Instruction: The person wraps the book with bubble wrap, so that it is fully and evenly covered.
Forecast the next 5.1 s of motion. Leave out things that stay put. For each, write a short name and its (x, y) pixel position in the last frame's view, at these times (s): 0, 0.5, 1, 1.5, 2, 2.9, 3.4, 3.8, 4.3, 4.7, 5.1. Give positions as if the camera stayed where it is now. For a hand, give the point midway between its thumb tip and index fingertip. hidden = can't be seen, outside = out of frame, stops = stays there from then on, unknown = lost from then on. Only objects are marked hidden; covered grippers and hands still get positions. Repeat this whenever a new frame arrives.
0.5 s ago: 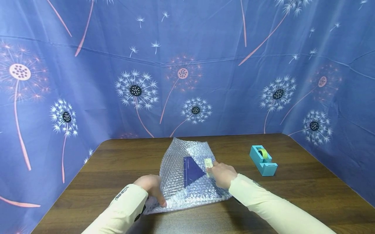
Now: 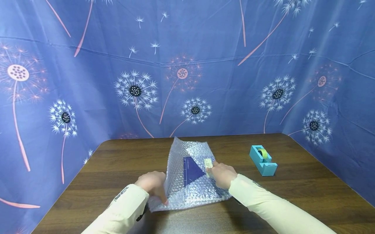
bubble wrap sheet: (190, 177) (193, 177) (199, 177) (200, 176) (202, 177) (203, 177) (203, 177) (204, 181) (205, 185) stops
left hand: (166, 199) (175, 184) (190, 178) (202, 182) unknown

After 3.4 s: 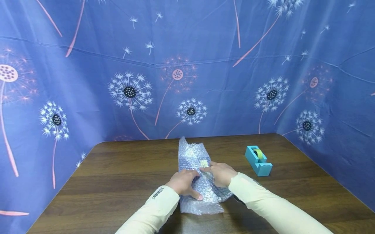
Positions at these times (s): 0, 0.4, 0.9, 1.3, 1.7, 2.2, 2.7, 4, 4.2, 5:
bubble wrap sheet: (199, 179) (200, 183) (201, 186) (202, 187) (203, 187) (202, 187) (202, 186) (203, 190) stops
right hand: (213, 177) (214, 182) (215, 185) (213, 182) (211, 171) (210, 155) (208, 151) (203, 161) (204, 162) (208, 171)

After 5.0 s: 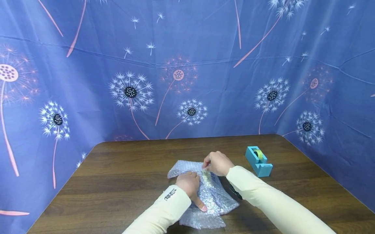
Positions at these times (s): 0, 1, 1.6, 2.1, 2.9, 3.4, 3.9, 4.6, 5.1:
left hand: (203, 196) (203, 191) (201, 191) (201, 191) (200, 185) stops
right hand: (209, 172) (211, 177) (207, 181) (206, 186) (205, 181) (209, 179) (237, 159) (271, 159) (270, 165)

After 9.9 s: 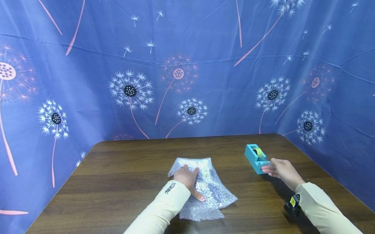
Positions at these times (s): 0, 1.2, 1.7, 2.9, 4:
piece of clear tape: hidden hidden hidden (269, 160) (265, 171)
right hand: (275, 164) (274, 169) (272, 166) (276, 164) (273, 174)

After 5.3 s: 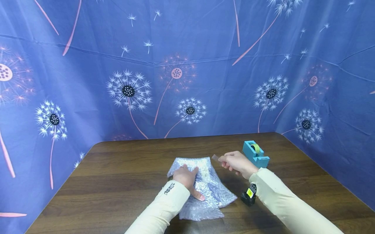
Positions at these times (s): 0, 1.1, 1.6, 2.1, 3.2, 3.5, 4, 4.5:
piece of clear tape: (216, 159) (193, 161) (192, 163) (197, 169) stops
right hand: (225, 165) (198, 160) (195, 164) (203, 173) (205, 177) (206, 179) (208, 175) (207, 174)

